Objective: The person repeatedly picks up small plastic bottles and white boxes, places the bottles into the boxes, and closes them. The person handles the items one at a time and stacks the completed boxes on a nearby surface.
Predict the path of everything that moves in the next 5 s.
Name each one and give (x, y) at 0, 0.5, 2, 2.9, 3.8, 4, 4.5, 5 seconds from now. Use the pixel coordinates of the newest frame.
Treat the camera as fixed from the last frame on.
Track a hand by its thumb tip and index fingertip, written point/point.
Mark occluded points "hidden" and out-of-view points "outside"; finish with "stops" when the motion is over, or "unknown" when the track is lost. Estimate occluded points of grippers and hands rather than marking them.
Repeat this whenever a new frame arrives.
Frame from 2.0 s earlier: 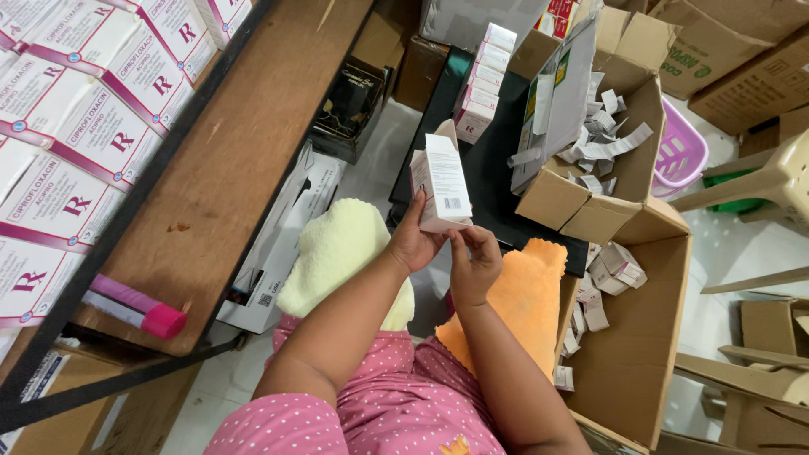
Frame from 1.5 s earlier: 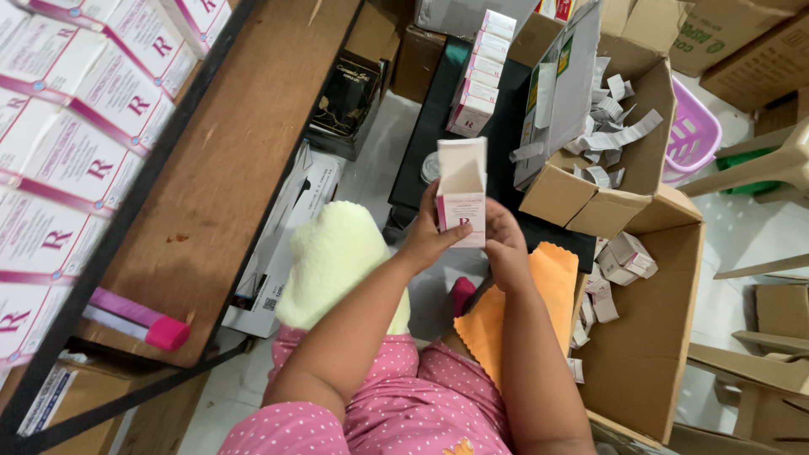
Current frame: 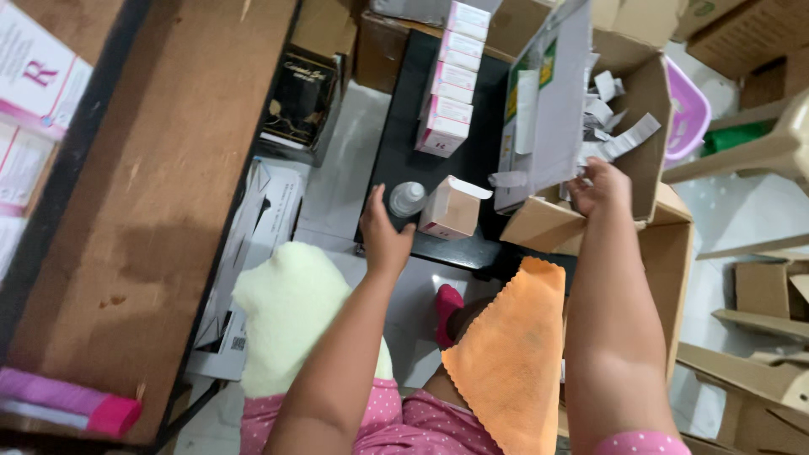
white and pink medicine carton: (453, 209) (453, 209) (453, 209) (453, 209) (430, 198) (428, 205) (439, 204) (438, 203)
small clear plastic bottle: (407, 198) (372, 202) (455, 267) (464, 268) (448, 213) (440, 212) stops
folded paper leaflet: hidden (594, 231) (442, 273) (454, 273) (444, 222) (438, 220) hidden hidden
left hand: (412, 226)/(381, 186) (399, 206)/(364, 193) (445, 325)/(418, 240) (451, 303)/(438, 247) (439, 271)/(406, 209) stops
right hand: (590, 159)/(589, 156) (574, 263)/(603, 269) (478, 274)/(473, 241) (452, 280)/(486, 249) (435, 223)/(474, 197) (428, 224)/(467, 199) (426, 222)/(462, 207) (419, 223)/(456, 208)

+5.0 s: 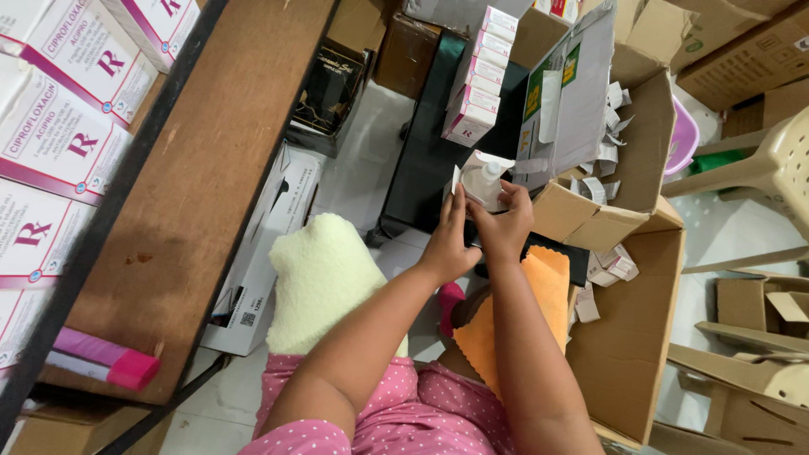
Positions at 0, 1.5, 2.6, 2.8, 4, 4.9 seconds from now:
white and pink medicine carton: (478, 185) (478, 188) (471, 189) (469, 181) (526, 140) (526, 140)
left hand: (476, 245)/(454, 182) (469, 245)/(478, 204) (453, 226)/(460, 197) (457, 223)/(446, 194) (448, 234)/(437, 195) (606, 357)/(618, 319)
right hand: (466, 197)/(499, 185) (500, 196)/(515, 180) (461, 211)/(476, 198) (463, 200)/(478, 192) (593, 303)/(601, 300) (497, 396)/(497, 385)

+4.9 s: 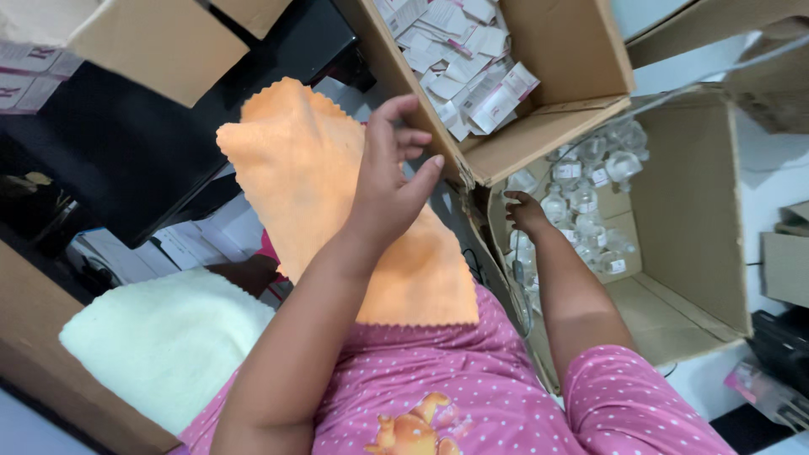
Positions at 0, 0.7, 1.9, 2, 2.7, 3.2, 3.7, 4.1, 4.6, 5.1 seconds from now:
white and pink medicine carton: (502, 100) (502, 100) (502, 100) (502, 100) (487, 67) (532, 41) (97, 130) (106, 206) (218, 195) (119, 211)
small clear plastic bottle: hidden hidden (444, 49) (429, 16) outside (367, 48) (50, 216) (78, 206) outside outside
left hand: (442, 159)/(411, 96) (463, 125)/(450, 88) (472, 147)/(456, 84) (471, 126)/(443, 62) (455, 86)/(416, 27) (465, 110)/(416, 58) (161, 179)/(96, 167) (188, 170)/(113, 166) (213, 234)/(155, 211) (178, 209)/(80, 191)
right hand: (505, 205)/(503, 192) (484, 179)/(490, 174) outside (524, 6)/(530, 9) (498, 52)/(509, 51) (599, 30)/(605, 22) (228, 54)/(238, 14) (140, 90)/(134, 71) (203, 81)/(211, 102) (151, 257)/(124, 183)

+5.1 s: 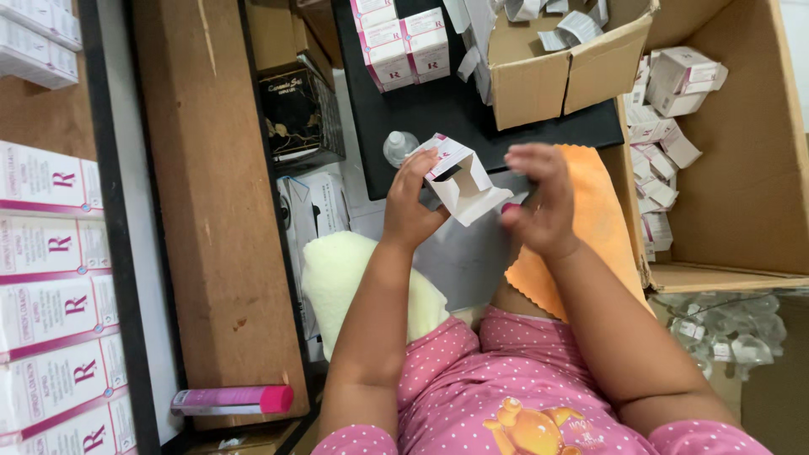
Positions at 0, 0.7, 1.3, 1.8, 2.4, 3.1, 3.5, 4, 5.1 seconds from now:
white and pink medicine carton: (455, 179) (455, 187) (496, 156) (457, 128) (436, 132) (440, 105) stops
small clear plastic bottle: (401, 148) (401, 148) (401, 148) (403, 166) (392, 162) (401, 158) (413, 153) (417, 157) (428, 170)
folded paper leaflet: hidden hidden hidden hidden hidden hidden hidden outside (454, 112)
left hand: (459, 195)/(436, 158) (462, 213)/(458, 177) (455, 190)/(457, 175) (421, 180)/(374, 147) (416, 171)/(379, 149) (420, 171)/(380, 157) (430, 176)/(396, 153) (438, 179)/(402, 155) (448, 184)/(402, 155)
right hand: (503, 212)/(513, 164) (481, 196)/(481, 178) (502, 182)/(501, 126) (439, 149)/(489, 121) (435, 162)/(471, 102) (560, 45)/(581, 23) (579, 63)/(590, 54) (646, 7)/outside (471, 136)/(453, 105)

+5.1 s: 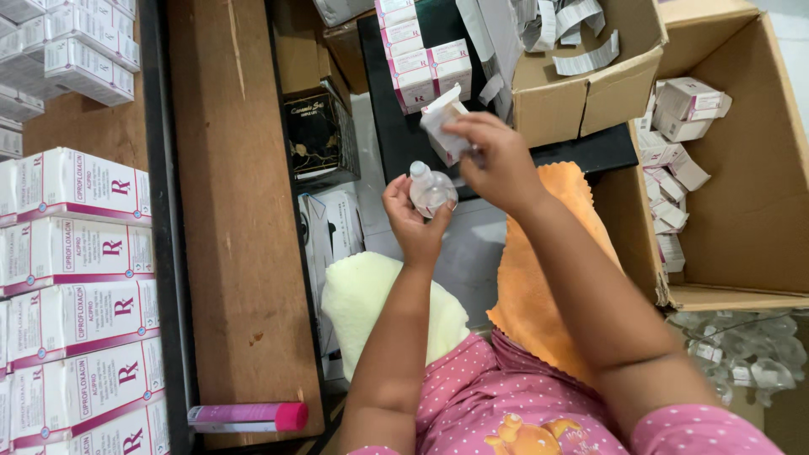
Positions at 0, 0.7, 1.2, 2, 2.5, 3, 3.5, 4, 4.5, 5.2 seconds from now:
white and pink medicine carton: (445, 126) (445, 126) (445, 126) (445, 126) (445, 126) (432, 146) (420, 164) (433, 160) stops
small clear plastic bottle: (431, 190) (458, 203) (423, 182) (433, 183) (446, 173) (439, 133) (451, 152) (468, 145) (452, 158) (446, 157)
folded paper leaflet: (453, 136) (440, 184) (443, 187) (420, 184) (431, 173) (417, 142) (432, 165) (451, 159) hidden hidden
left hand: (450, 204)/(406, 179) (468, 228)/(443, 188) (442, 198)/(399, 181) (440, 204)/(416, 189) (449, 199)/(422, 200) (452, 195)/(430, 171) (454, 179)/(421, 159) (460, 189)/(428, 156) (459, 187)/(426, 177) (458, 188)/(424, 170)
right hand: (469, 158)/(451, 131) (462, 178)/(457, 171) (444, 201)/(439, 172) (420, 209)/(429, 173) (431, 193)/(451, 151) (426, 158)/(444, 107) (445, 170)/(455, 121) (459, 165)/(474, 127) (447, 180)/(458, 141) (440, 188)/(452, 133)

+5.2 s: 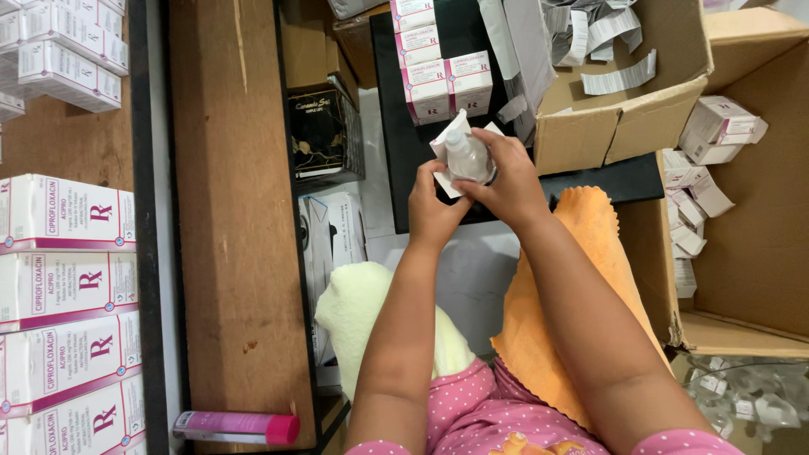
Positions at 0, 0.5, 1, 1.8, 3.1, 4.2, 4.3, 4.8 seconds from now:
left hand: (475, 188)/(442, 166) (468, 190)/(444, 174) (468, 191)/(446, 173) (471, 190)/(445, 172) (466, 192)/(449, 156) stops
right hand: (458, 186)/(477, 131) (449, 183)/(480, 135) (450, 184)/(483, 138) (460, 181)/(489, 149) (458, 192)/(494, 159) (477, 157)/(475, 146) stops

